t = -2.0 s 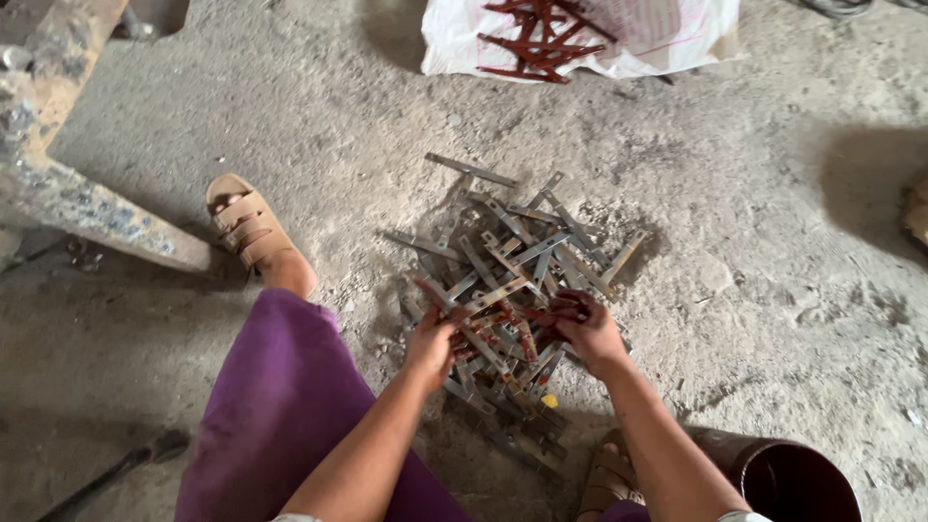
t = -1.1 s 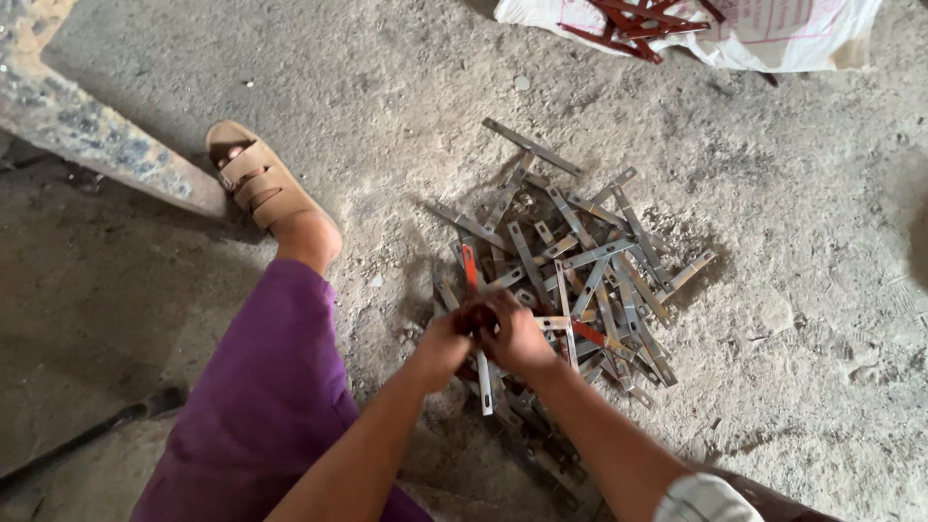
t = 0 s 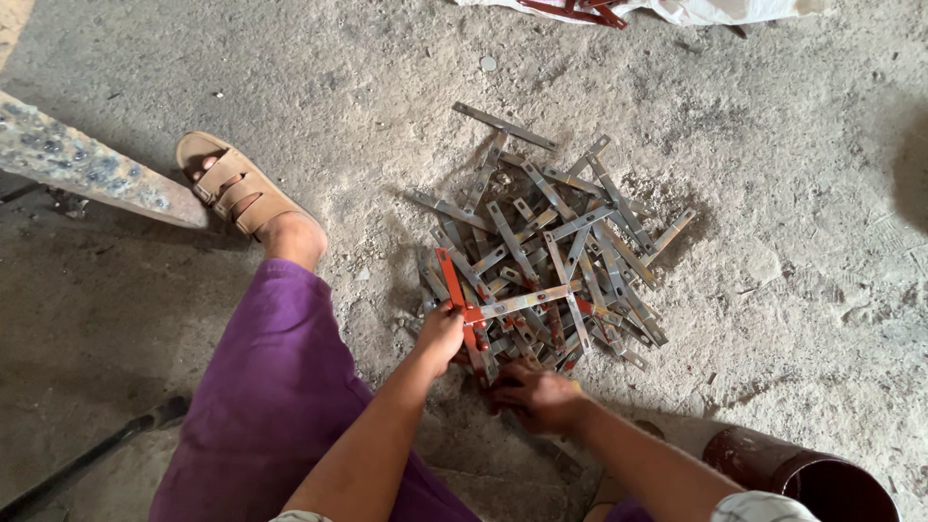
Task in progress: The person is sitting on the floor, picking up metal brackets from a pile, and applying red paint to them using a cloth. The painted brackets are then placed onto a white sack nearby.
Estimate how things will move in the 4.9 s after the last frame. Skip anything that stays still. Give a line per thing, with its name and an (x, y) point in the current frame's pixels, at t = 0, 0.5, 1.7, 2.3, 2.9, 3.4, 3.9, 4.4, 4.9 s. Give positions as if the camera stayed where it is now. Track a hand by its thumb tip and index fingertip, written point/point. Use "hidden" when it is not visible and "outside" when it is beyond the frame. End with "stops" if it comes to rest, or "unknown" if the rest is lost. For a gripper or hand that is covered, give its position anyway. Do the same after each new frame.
red paint-soaked cloth: (506, 387) (481, 318) (567, 321) (550, 291) (539, 276) (550, 310) (570, 367) (536, 257) (620, 207)
H-shaped metal bracket: (522, 302) (521, 303) (504, 294) (483, 313) (484, 310) (487, 311) (494, 316) stops
left hand: (464, 304)/(475, 308) (457, 310)/(470, 308) (448, 303)/(453, 299) (430, 321)/(427, 320) (432, 320)/(428, 322) (433, 321)/(431, 321) (441, 320)/(436, 316) (436, 322)/(432, 318) (436, 303)/(445, 312)
right hand: (508, 405)/(494, 398) (486, 330)/(473, 312) (567, 330)/(549, 320) (553, 290)/(544, 275) (544, 280)/(536, 268) (552, 319)/(544, 302) (569, 371)/(558, 368) (540, 260)/(531, 252) (610, 205)/(611, 197)

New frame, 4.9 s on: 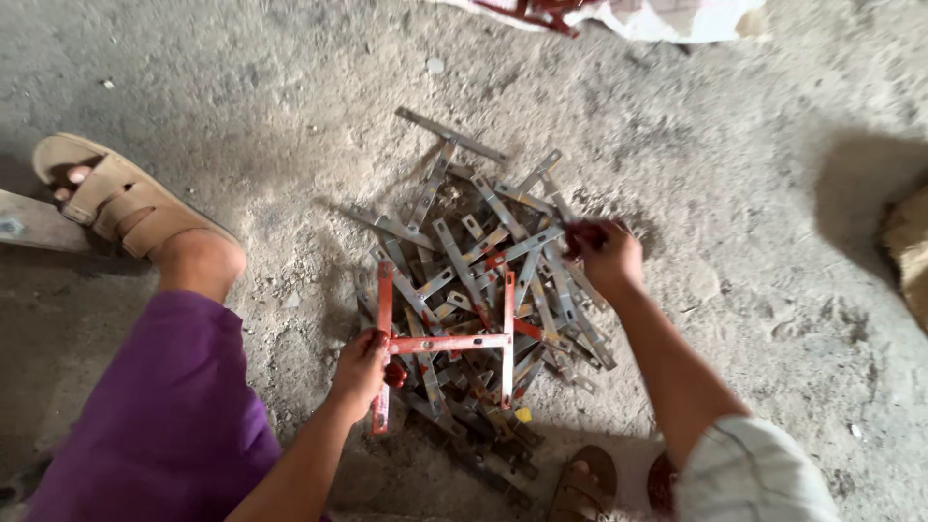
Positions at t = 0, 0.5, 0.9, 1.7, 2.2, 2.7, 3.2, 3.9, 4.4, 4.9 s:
red paint-soaked cloth: (583, 238) outside (812, 493) (732, 491) (695, 490) (709, 478) (713, 469) (769, 477) (835, 500) (742, 496)
H-shaped metal bracket: (447, 344) (558, 21) outside stops
left hand: (384, 334)/(394, 342) (571, 62)/(561, 78) (533, 308)/(531, 291) (431, 372)/(429, 346) (406, 360)/(406, 335) (422, 315)/(430, 290) (432, 333)/(428, 314) (429, 334)/(429, 315) (427, 339)/(425, 320) (427, 354)/(422, 332)
right hand: (573, 236)/(574, 226) outside (822, 442)/(811, 415) (689, 461)/(678, 450) (687, 475)/(680, 470) (710, 466)/(699, 459) (730, 466)/(716, 461) (776, 471)/(762, 465) (846, 492)/(819, 489) (757, 494)/(752, 472)

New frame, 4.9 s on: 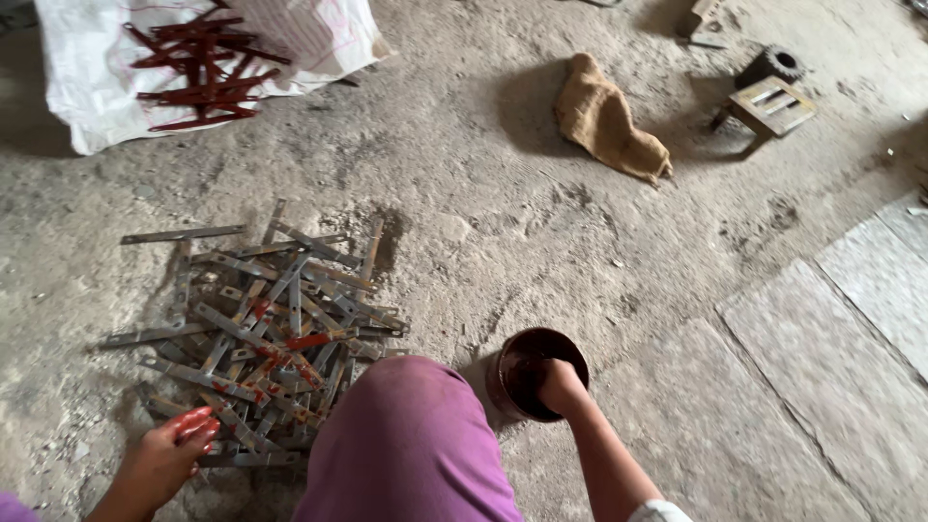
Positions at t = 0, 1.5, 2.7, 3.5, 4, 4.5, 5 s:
red paint-soaked cloth: (538, 377) hidden (327, 286) (274, 369) (206, 269) (270, 343) (333, 335)
H-shaped metal bracket: (276, 290) (276, 290) (277, 281) (214, 383) (208, 383) (214, 382) (225, 379)
left hand: (212, 430)/(210, 415) (230, 392)/(235, 391) (248, 306)/(251, 312) (167, 413)/(157, 417) (161, 418)/(160, 423) (158, 414)/(157, 421) (165, 413)/(169, 415)

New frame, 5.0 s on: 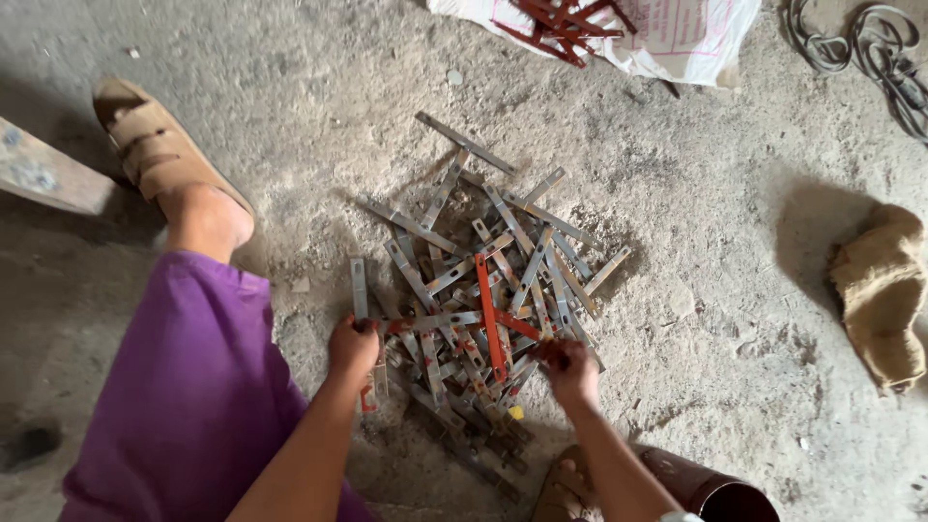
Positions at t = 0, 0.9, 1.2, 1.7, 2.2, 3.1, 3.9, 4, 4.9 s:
red paint-soaked cloth: (551, 355) (484, 318) (431, 336) (430, 300) (434, 381) (673, 339) (450, 261) (448, 275) (431, 428)
H-shaped metal bracket: (426, 322) (430, 331) (441, 324) (463, 315) (457, 315) (544, 37) stops
H-shaped metal bracket: hidden hidden hidden hidden hidden (485, 359) (462, 345) (462, 345) (456, 331)
left hand: (374, 323)/(371, 324) (387, 345)/(390, 334) (389, 349)/(388, 328) (420, 356)/(422, 310) (410, 326)/(420, 311) (457, 339)/(479, 331) (430, 367)/(439, 311) (427, 362)/(436, 312) (410, 330)/(421, 321)
right hand: (545, 356)/(536, 351) (489, 320)/(483, 305) (436, 342)/(428, 328) (422, 302)/(415, 296) (435, 394)/(421, 374) (663, 340)/(666, 330) (449, 263)/(445, 251) (445, 284)/(439, 270) (434, 444)/(423, 434)

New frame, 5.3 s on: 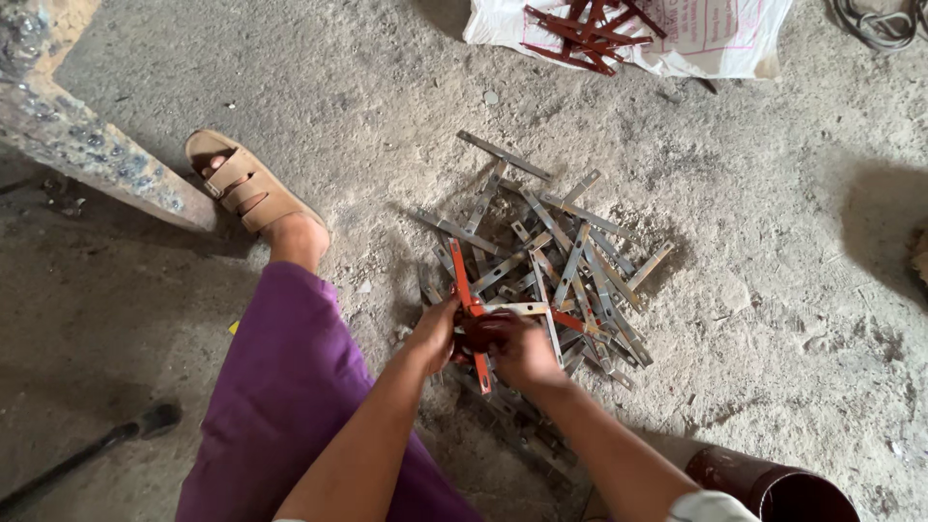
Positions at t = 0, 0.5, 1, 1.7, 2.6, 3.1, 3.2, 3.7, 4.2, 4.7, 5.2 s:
red paint-soaked cloth: (487, 334) (468, 294) (477, 270) (484, 327) (532, 259) (543, 358) (545, 365) (545, 357) (573, 293) (562, 216) (866, 243)
H-shaped metal bracket: (508, 309) (515, 320) (499, 328) (482, 330) (475, 336) (469, 330) (469, 332) (470, 332) (474, 331) (476, 346) (534, 236)
left hand: (456, 294)/(476, 306) (466, 311)/(481, 316) (455, 334)/(464, 321) (433, 328)/(439, 329) (425, 335)/(428, 334) (423, 329)/(425, 327) (423, 329)/(424, 328) (423, 330)/(425, 329) (424, 329)/(427, 329) (423, 338)/(425, 339) (485, 244)/(495, 240)
right hand: (496, 343)/(480, 331) (471, 297)/(464, 287) (475, 269)/(459, 268) (481, 334)/(470, 320) (531, 264)/(531, 249) (539, 363)/(535, 349) (540, 370)/(533, 359) (539, 366)/(531, 356) (567, 298)/(561, 286) (560, 220)/(561, 213) (878, 238)/(854, 221)

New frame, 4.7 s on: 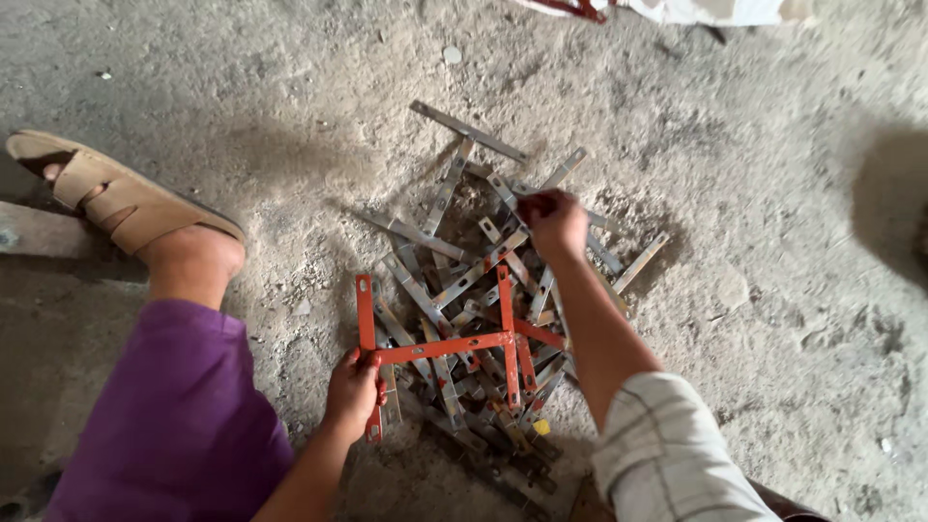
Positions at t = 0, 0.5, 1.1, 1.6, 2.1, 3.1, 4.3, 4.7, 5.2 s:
red paint-soaked cloth: (538, 207) (927, 297) outside outside outside (556, 370) (514, 346) (528, 351) (514, 290)
H-shaped metal bracket: (441, 348) (504, 233) outside outside outside outside hidden hidden hidden
H-shaped metal bracket: (544, 287) (544, 287) (544, 287) (544, 287) (557, 250) (482, 365) (456, 346) (445, 349) (444, 349)
left hand: (377, 355)/(380, 355) (444, 273)/(457, 266) (531, 305)/(526, 293) (503, 340)/(504, 338) (531, 297)/(536, 317) (417, 340)/(432, 342) (396, 352)/(404, 343) (391, 355)/(384, 350) (389, 357)/(382, 349)
right hand: (535, 212)/(537, 203) outside/(913, 264) outside outside outside (540, 385)/(541, 354) (504, 354)/(501, 335) (523, 347)/(525, 336) (511, 295)/(509, 285)

